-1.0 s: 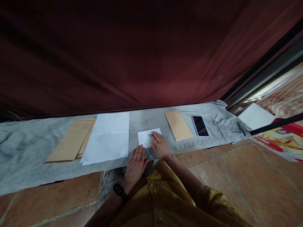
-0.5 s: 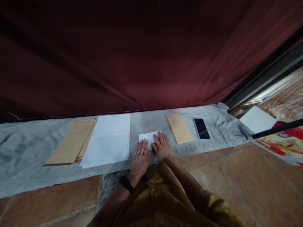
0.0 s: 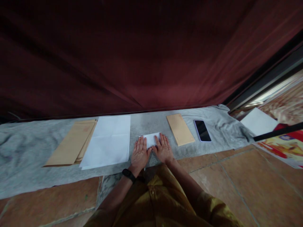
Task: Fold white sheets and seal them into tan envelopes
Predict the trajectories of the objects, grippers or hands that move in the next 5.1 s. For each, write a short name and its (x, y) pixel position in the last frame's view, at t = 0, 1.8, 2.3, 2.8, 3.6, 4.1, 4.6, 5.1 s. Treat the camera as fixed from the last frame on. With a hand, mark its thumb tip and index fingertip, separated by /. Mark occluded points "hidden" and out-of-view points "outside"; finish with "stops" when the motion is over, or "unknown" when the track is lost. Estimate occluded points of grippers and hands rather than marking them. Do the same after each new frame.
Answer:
tan paper envelope: (71, 143) hidden hidden hidden (107, 146) stops

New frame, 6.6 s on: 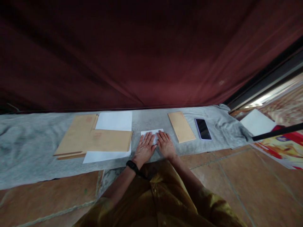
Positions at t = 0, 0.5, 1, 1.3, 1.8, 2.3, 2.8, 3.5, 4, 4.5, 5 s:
folded white paper sheet: (152, 138) (152, 138) (153, 138) (153, 138) (157, 137) (153, 142) (155, 142) (157, 129) (154, 134) (154, 136) (154, 137)
left hand: (155, 145)/(154, 136) (155, 146)/(155, 136) (155, 146)/(155, 137) (155, 147)/(154, 137) (149, 140)/(150, 139) (145, 132)/(145, 133) (146, 135)/(143, 136) (144, 131)/(144, 132) (142, 147)/(148, 145) (141, 150)/(147, 146) (146, 148)/(150, 144)
right hand: (158, 141)/(156, 134) (159, 139)/(160, 131) (163, 138)/(163, 135) (163, 139)/(163, 133) (172, 134)/(167, 136) (165, 136)/(164, 141) (166, 135)/(166, 140) (168, 130)/(167, 129) (168, 135)/(168, 133) (166, 139)/(164, 136) (159, 142)/(156, 137)

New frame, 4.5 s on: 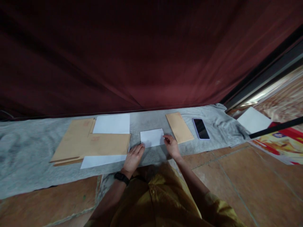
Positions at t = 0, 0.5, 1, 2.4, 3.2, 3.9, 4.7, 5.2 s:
folded white paper sheet: (152, 138) (152, 138) (152, 139) (152, 139) (153, 139) (154, 139) (149, 136) (153, 146)
left hand: (140, 152)/(146, 148) (144, 150)/(149, 146) (152, 143)/(151, 134) (149, 159)/(146, 147) (143, 152)/(144, 144) (143, 145)/(142, 144) (142, 142)/(140, 139) (147, 139)/(147, 140)
right hand: (165, 140)/(162, 137) (158, 144)/(154, 139) (155, 145)/(156, 137) (155, 144)/(156, 135) (150, 152)/(149, 143) (150, 148)/(149, 143) (153, 140)/(149, 136) (152, 135)/(151, 140)

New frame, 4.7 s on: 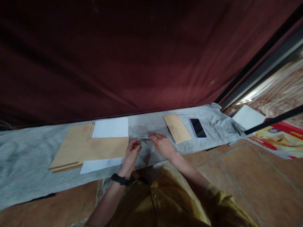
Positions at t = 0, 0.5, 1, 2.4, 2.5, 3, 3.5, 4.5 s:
folded white paper sheet: (147, 137) (151, 147) (151, 145) stops
left hand: (141, 144)/(139, 141) (146, 140)/(146, 141) (143, 137)/(143, 140) (142, 151)/(145, 147) (144, 153)/(148, 147) (149, 149)/(149, 141) (149, 150)/(147, 140) (142, 159)/(140, 147)
right hand: (152, 141)/(148, 138) (150, 136)/(150, 141) (155, 138)/(156, 142) (166, 147)/(157, 144) (166, 147)/(157, 144) (153, 149)/(152, 140) (155, 149)/(156, 139) (155, 148)/(155, 139)

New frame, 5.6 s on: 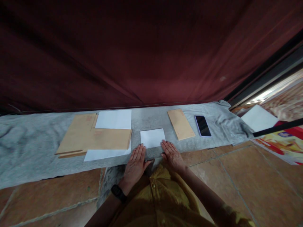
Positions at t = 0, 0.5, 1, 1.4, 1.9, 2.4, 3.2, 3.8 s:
left hand: (150, 161)/(146, 148) (152, 162)/(149, 150) (152, 162)/(149, 152) (151, 161)/(150, 149) (133, 150)/(134, 137) (116, 154)/(124, 131) (123, 147)/(124, 126) (125, 147)/(124, 126)
right hand: (163, 155)/(161, 144) (148, 152)/(145, 145) (143, 145)/(141, 138) (149, 140)/(148, 132) (154, 139)/(153, 131) (154, 139)/(153, 132) (154, 138)/(153, 131) (135, 138)/(131, 135)

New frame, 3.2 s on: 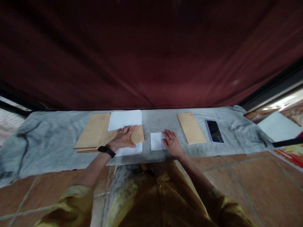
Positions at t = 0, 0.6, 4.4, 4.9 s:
tan paper envelope: (123, 137) (122, 138) (135, 144) (134, 143)
left hand: (134, 147)/(135, 127) (135, 147)/(135, 126) (140, 153)/(146, 136) (137, 151)/(145, 135)
right hand: (164, 141)/(162, 133) (145, 138)/(141, 136) unknown

